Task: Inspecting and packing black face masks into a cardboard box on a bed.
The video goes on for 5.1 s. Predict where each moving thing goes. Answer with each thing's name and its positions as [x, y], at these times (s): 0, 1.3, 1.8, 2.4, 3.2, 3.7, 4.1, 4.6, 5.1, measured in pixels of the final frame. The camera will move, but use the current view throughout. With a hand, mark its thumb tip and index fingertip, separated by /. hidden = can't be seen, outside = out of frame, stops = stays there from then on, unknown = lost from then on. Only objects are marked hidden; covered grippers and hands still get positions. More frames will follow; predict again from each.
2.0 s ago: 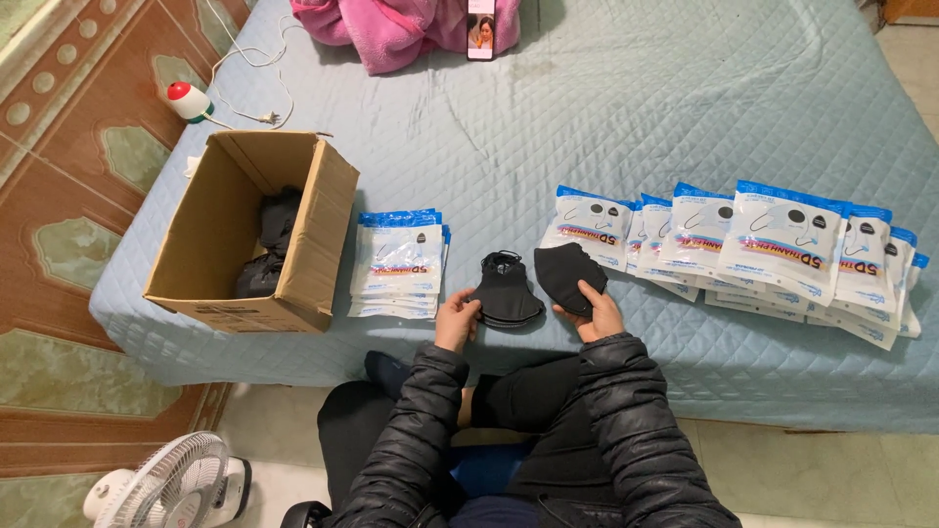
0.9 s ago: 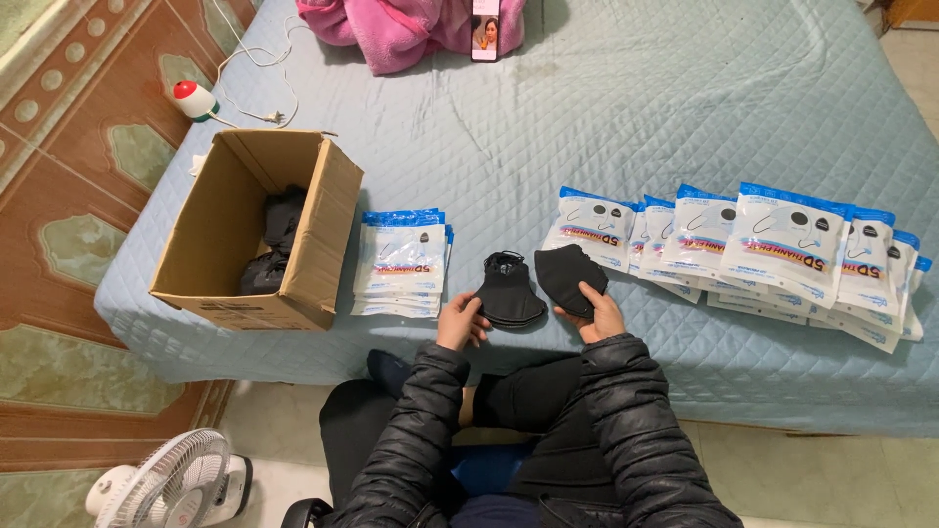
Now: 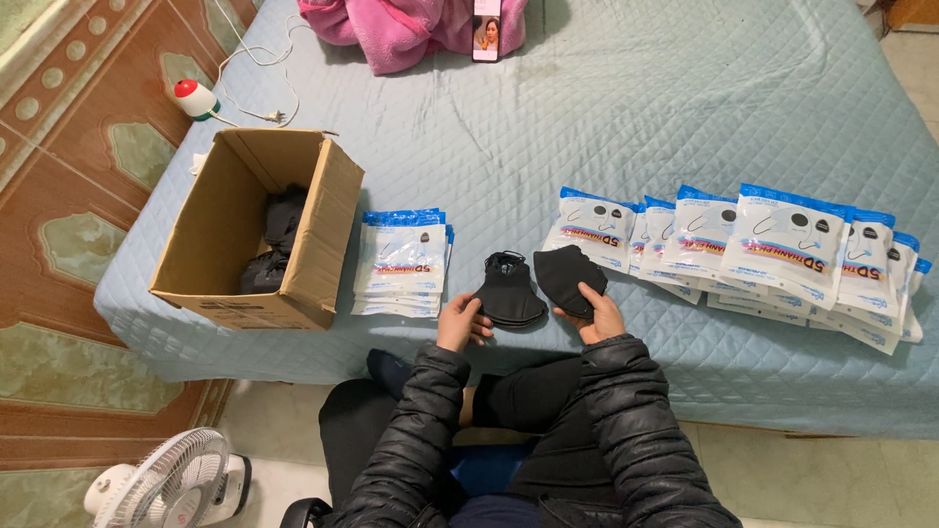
bunch of black face masks: [569, 279] [566, 280] [562, 281] [539, 296] [552, 289] [581, 277] [577, 278] stops
single black face mask: hidden hidden hidden hidden [517, 303] [500, 263] [506, 296] stops
left hand: [476, 298]/[476, 295] [476, 298]/[475, 295] [476, 299]/[474, 295] [495, 288]/[485, 273] [490, 296]/[489, 293] [464, 274]/[464, 272] [473, 296]/[472, 293] stops
right hand: [581, 283]/[578, 276] [579, 284]/[575, 277] [575, 286]/[571, 278] [551, 301]/[546, 294] [562, 290]/[559, 283] [591, 277]/[589, 274] [589, 279]/[586, 276] stops

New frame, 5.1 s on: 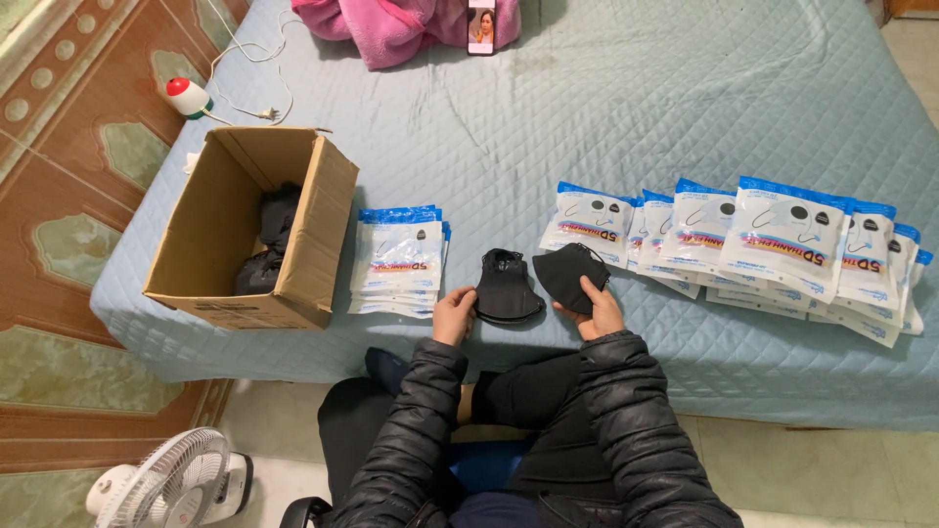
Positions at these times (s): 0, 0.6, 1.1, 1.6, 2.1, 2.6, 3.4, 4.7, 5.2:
bunch of black face masks: [569, 276] [566, 278] [565, 277] [564, 278] [560, 280] [551, 283] [538, 291] [583, 275] [578, 275]
single black face mask: hidden hidden hidden hidden hidden hidden [527, 295] [503, 279] [504, 292]
left hand: [472, 291]/[473, 289] [472, 293]/[474, 293] [472, 293]/[474, 293] [472, 293]/[474, 294] [472, 294]/[474, 294] [467, 297]/[465, 287] [510, 303]/[505, 288] [471, 283]/[472, 277] [471, 294]/[472, 289]
right hand: [583, 277]/[580, 269] [581, 278]/[576, 270] [580, 278]/[574, 271] [585, 273]/[572, 271] [579, 277]/[568, 273] [570, 279]/[555, 278] [553, 285]/[546, 286] [602, 269]/[593, 270] [599, 268]/[589, 270]

